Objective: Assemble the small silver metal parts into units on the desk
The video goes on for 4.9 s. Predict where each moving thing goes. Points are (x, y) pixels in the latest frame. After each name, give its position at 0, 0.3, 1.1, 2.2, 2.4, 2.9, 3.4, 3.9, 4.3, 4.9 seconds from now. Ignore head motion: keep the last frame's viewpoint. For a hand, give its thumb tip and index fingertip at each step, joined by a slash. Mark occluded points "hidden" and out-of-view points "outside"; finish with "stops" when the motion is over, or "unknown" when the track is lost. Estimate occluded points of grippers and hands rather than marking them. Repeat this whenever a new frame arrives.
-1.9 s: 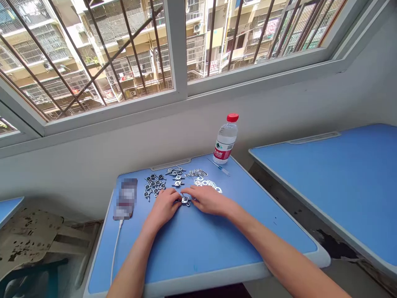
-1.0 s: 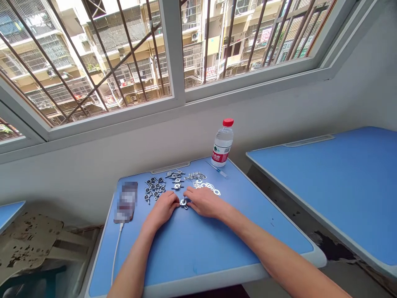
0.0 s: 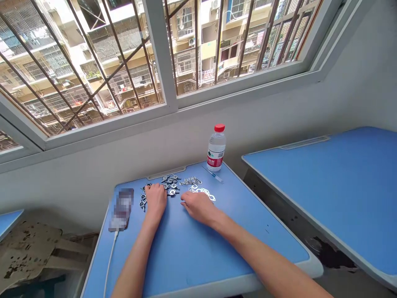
silver metal housing with prongs: hidden hidden (167, 209) (175, 215) stops
small silver metal insert: hidden hidden hidden hidden hidden hidden hidden (199, 180) (171, 205) (173, 207)
left hand: (164, 189)/(165, 194) (151, 189)/(155, 191) (162, 213)/(169, 208) (174, 216)/(180, 211) (174, 217)/(179, 211) (174, 219)/(179, 210) (175, 220)/(179, 210) (174, 221)/(178, 209) (171, 202)/(175, 207) (173, 208)/(173, 203)
right hand: (183, 202)/(184, 203) (184, 203)/(186, 205) (184, 203)/(185, 206) (207, 187)/(203, 191) (206, 186)/(203, 189) (203, 181)/(201, 183) (201, 178)/(200, 178) (201, 180)/(199, 181) (177, 210)/(173, 213) (177, 209)/(177, 213)

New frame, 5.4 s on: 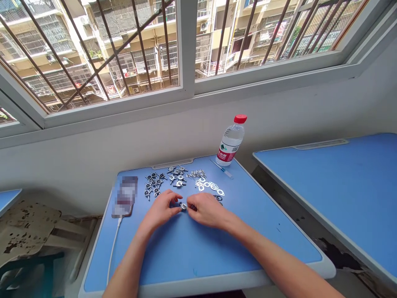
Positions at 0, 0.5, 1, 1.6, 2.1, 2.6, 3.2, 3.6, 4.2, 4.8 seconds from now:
right hand: (193, 209)/(194, 216) (191, 210)/(192, 215) (193, 192)/(201, 201) (216, 177)/(215, 182) (216, 188)/(212, 191) (227, 197)/(219, 196) (221, 195)/(218, 199) (194, 210)/(189, 213) (192, 207)/(188, 212) (191, 199)/(187, 202)

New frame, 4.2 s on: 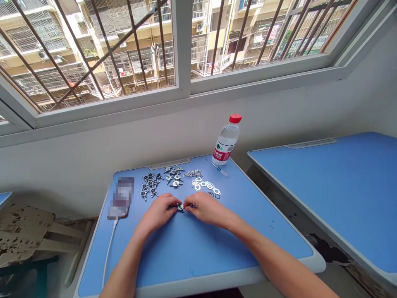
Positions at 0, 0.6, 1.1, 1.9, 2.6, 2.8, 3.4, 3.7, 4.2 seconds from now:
flat silver ring plate: hidden hidden hidden hidden (209, 182) (208, 182) (192, 196) (186, 212) (184, 218)
left hand: (173, 209)/(184, 207) (174, 210)/(183, 207) (174, 209)/(182, 206) (174, 206)/(181, 204) (172, 203)/(178, 200) (173, 203)/(178, 200) (173, 203)/(180, 202) (175, 206)/(184, 205) (176, 210)/(186, 208)
right hand: (189, 207)/(184, 212) (188, 199)/(184, 201) (215, 181)/(211, 185) (211, 186)/(211, 186) (208, 185)/(209, 180) (208, 184)/(208, 183) (198, 196)/(196, 201) (196, 210)/(190, 215) (193, 215)/(191, 223)

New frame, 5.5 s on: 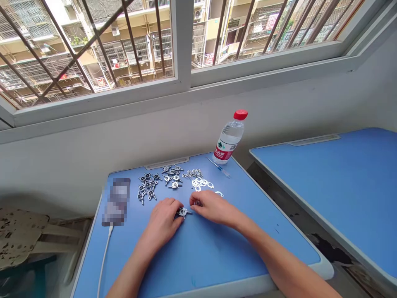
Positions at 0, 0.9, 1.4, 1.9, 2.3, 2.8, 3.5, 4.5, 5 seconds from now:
small clear-handled screwdriver: hidden (196, 216) (197, 217) (197, 219) (197, 220) (202, 212) (210, 202) (199, 208) (194, 211)
left hand: (179, 216)/(183, 212) (180, 217)/(183, 217) (181, 218)/(184, 218) (181, 216)/(184, 220) (181, 217)/(184, 219) (180, 216)/(185, 219) (180, 217)/(185, 218) (179, 218)/(181, 222) (179, 218)/(181, 221)
right hand: (195, 206)/(192, 210) (196, 214)/(196, 222) (196, 216)/(198, 224) (196, 216)/(200, 224) (196, 217)/(201, 226) (197, 211)/(199, 217) (211, 203)/(211, 208) (191, 214)/(190, 221) (190, 213)/(189, 219)

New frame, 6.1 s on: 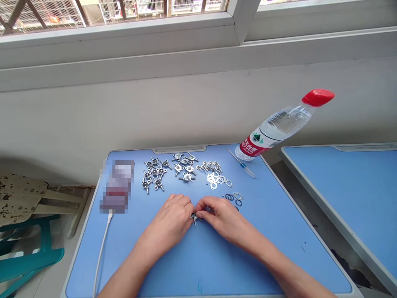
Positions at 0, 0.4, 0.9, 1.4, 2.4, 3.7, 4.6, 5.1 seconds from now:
small clear-handled screwdriver: (209, 209) (210, 206) (219, 199) (216, 206) (214, 209) (211, 208) (209, 209) (206, 211)
right hand: (201, 211)/(199, 218) (201, 215)/(202, 213) (214, 196)/(213, 214) (209, 202)/(210, 216) (207, 206)/(211, 220) (212, 208)/(198, 209) (214, 207)/(198, 204) (209, 211)/(201, 209)

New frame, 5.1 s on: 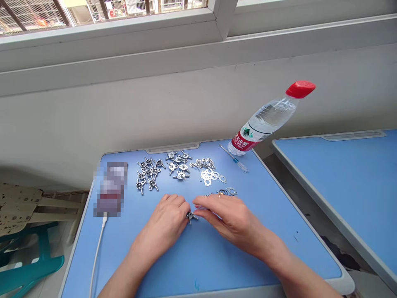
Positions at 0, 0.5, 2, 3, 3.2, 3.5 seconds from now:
small clear-handled screwdriver: (199, 209) (162, 198) (203, 207) (208, 200) (205, 202) (202, 202)
left hand: (184, 215)/(185, 220) (183, 217)/(185, 221) (198, 213)/(194, 211) (183, 216)/(189, 219) stops
right hand: (200, 208)/(193, 207) (198, 195)/(198, 203) (216, 212)/(209, 209) (205, 200)/(203, 209) (203, 201)/(201, 211) (203, 202)/(195, 208)

